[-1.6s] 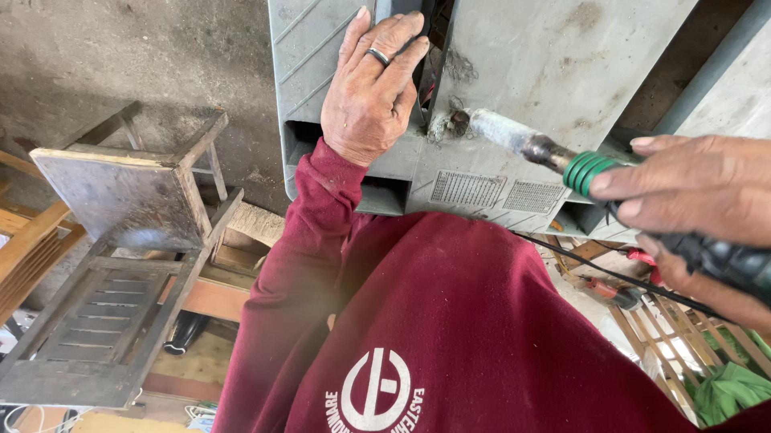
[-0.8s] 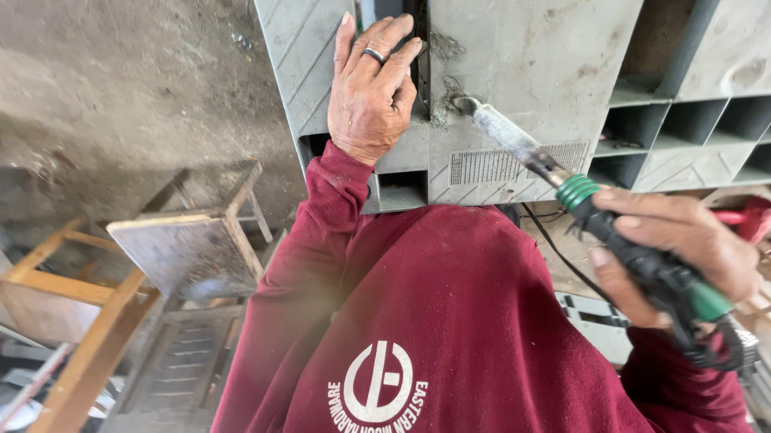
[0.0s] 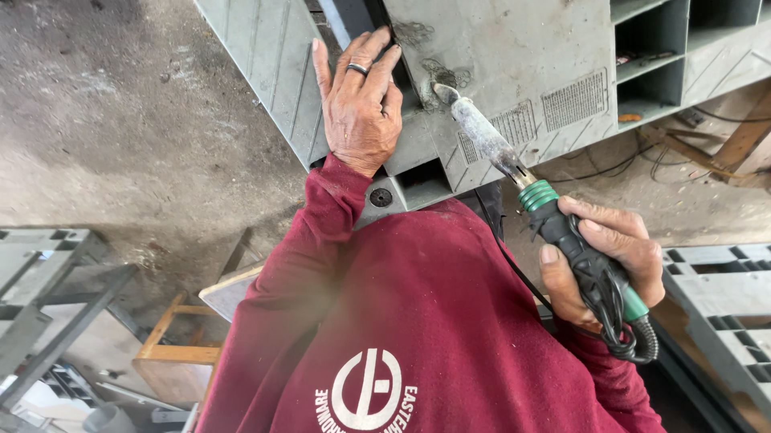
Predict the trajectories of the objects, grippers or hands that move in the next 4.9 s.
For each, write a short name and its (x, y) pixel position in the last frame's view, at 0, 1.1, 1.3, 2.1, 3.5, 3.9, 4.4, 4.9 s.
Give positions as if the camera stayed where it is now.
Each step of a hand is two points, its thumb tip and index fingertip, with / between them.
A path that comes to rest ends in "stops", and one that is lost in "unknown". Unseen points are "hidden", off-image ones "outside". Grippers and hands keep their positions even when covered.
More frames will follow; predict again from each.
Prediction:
soldering iron with green and black taped handle: (537, 196) (542, 194) (546, 193) (539, 197) (557, 181) (567, 176) (566, 186) (562, 185)
left hand: (388, 81)/(396, 50) (392, 74)/(404, 42) (390, 73)/(403, 40) stops
right hand: (549, 242)/(598, 228) (547, 243)/(592, 238) (552, 240)/(602, 232) (550, 239)/(595, 234) (582, 222)/(627, 210) (601, 217)/(638, 199) (602, 225)/(639, 209) (583, 228)/(630, 220)

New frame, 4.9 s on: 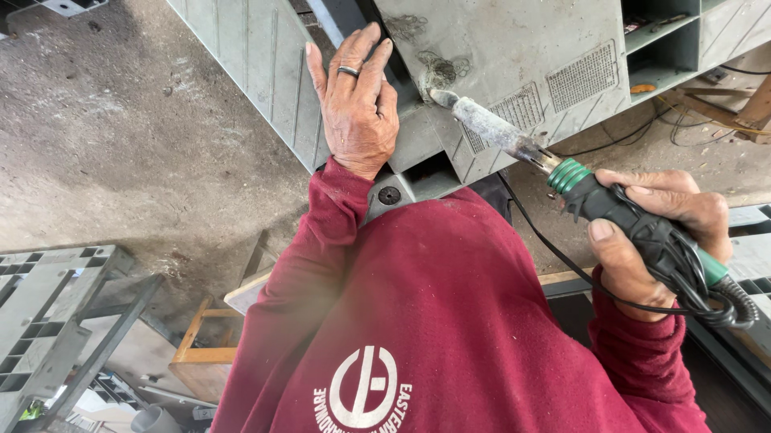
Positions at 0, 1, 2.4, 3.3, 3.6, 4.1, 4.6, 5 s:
soldering iron with green and black taped handle: (567, 176) (583, 175) (683, 57) (722, 38) (724, 37) (701, 61) (675, 84) (657, 97)
left hand: (379, 78)/(387, 44) (389, 74)/(394, 36) (405, 70)/(406, 34) (416, 57)/(419, 27) (419, 55)/(424, 26) (418, 52)/(421, 24) (417, 51)/(420, 23) (420, 49)/(424, 15)
right hand: (594, 219)/(644, 205) (596, 231)/(624, 211) (728, 95)/outside outside outside (756, 91)/outside (717, 122)/(763, 83) (691, 139)/(733, 111)

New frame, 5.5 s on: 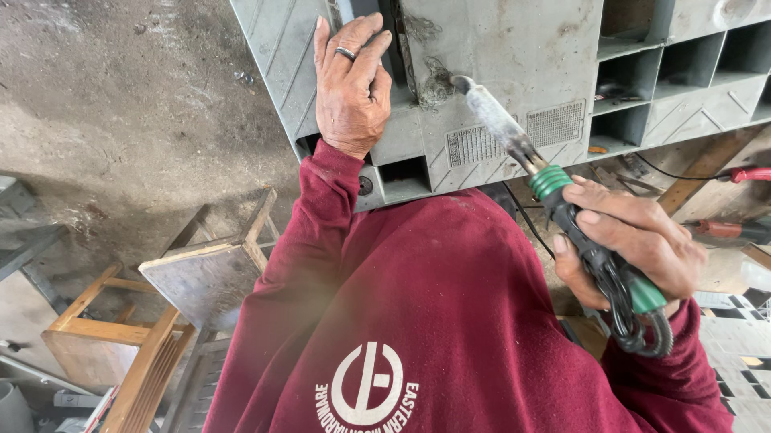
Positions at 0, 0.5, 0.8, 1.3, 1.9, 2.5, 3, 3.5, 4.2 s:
soldering iron with green and black taped handle: (549, 183) (547, 186) (545, 184) (532, 192) (550, 199) (627, 290) (684, 259) outside (688, 225)
left hand: (375, 63)/(386, 35) (375, 63)/(386, 34) (375, 60)/(385, 31) (369, 59)/(381, 28) (413, 176)/(425, 176) (611, 349)/(611, 317) (684, 307)/(680, 276) (670, 109)/(692, 88) (659, 56)/(687, 37)
right hand: (560, 229)/(591, 216) (559, 231)/(595, 214) (562, 227)/(605, 211) (549, 229)/(595, 217) (541, 249)/(598, 253) (583, 324)/(673, 351) (695, 290)/(663, 249) (769, 228)/(747, 197) (669, 257)/(709, 222)

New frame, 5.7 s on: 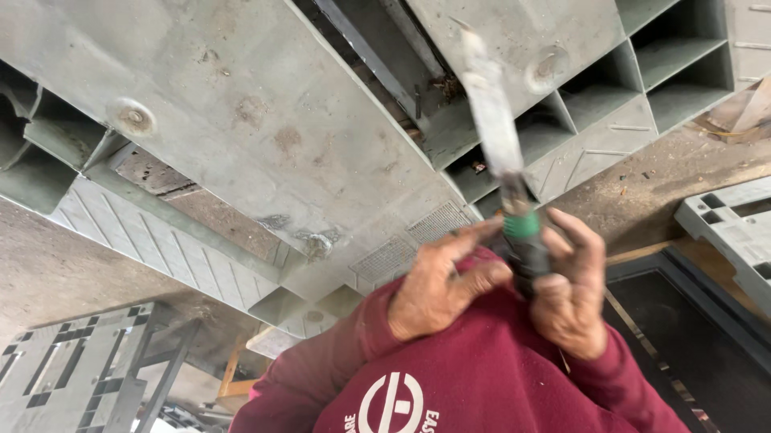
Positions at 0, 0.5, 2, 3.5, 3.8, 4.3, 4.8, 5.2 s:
soldering iron with green and black taped handle: (520, 225) (400, 158) (432, 146) (438, 128) (438, 131) (432, 139) (459, 96) (463, 108)
left hand: (500, 267)/(499, 224) (427, 193)/(416, 180) (430, 180)/(395, 176) (395, 200)/(412, 196) (412, 185)/(398, 190) (432, 187)/(385, 201) (452, 170)/(427, 182) (466, 144)/(433, 163)
right hand: (549, 283)/(562, 216) (549, 106)/(530, 82) outside outside outside outside outside outside

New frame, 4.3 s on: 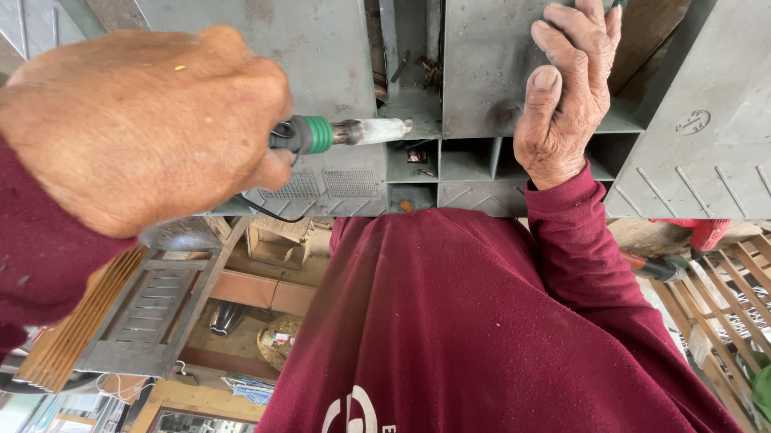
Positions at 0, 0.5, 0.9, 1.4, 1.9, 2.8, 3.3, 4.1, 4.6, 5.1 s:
soldering iron with green and black taped handle: (318, 133) (366, 118) (362, 134) (322, 88) (346, 68) (355, 179) (370, 191) (381, 242) (360, 225) (372, 212)
left hand: (274, 183)/(210, 155) (295, 188)/(256, 180) (334, 173)/(283, 163) (292, 143)/(223, 133) (266, 114)/(251, 93) (350, 217)/(342, 197) (350, 236)/(349, 188) (318, 80)/(307, 12) (313, 55)/(317, 16) (320, 47)/(323, 11)
right hand: (547, 71)/(532, 31) (575, 66)/(557, 26) (574, 61)/(552, 21) (568, 64)/(547, 26) (574, 72)/(550, 36) (599, 78)/(575, 27) (397, 249)/(395, 203) (362, 271)/(387, 244) (345, 258)/(383, 218) (356, 249)/(396, 209)

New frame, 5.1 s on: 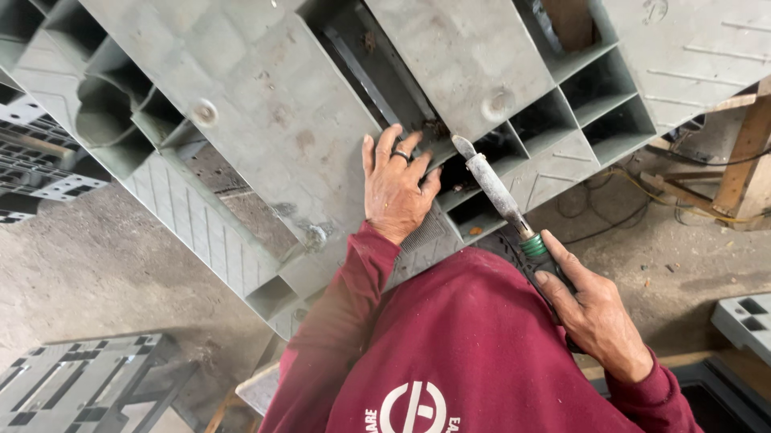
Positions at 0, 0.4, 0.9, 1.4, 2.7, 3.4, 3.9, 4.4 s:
soldering iron with green and black taped handle: (532, 245) (544, 229) (553, 230) (498, 218) (363, 311) (311, 306) (262, 296) (291, 277)
small gray plastic scrap: hidden outside outside hidden (204, 294) (186, 269) (152, 261) (151, 266)
left hand: (436, 175)/(429, 157) (436, 176)/(424, 158) (359, 142)/(352, 121) outside (203, 278)/(220, 270) (192, 261)/(220, 244) (154, 251)/(191, 237) (164, 258)/(189, 242)
right hand: (542, 278)/(547, 233) (524, 261)/(532, 234) (524, 256)/(537, 226) (479, 251)/(487, 226) (367, 341)/(362, 321) (302, 328)/(308, 311) (250, 314)/(257, 289) (284, 300)/(292, 272)

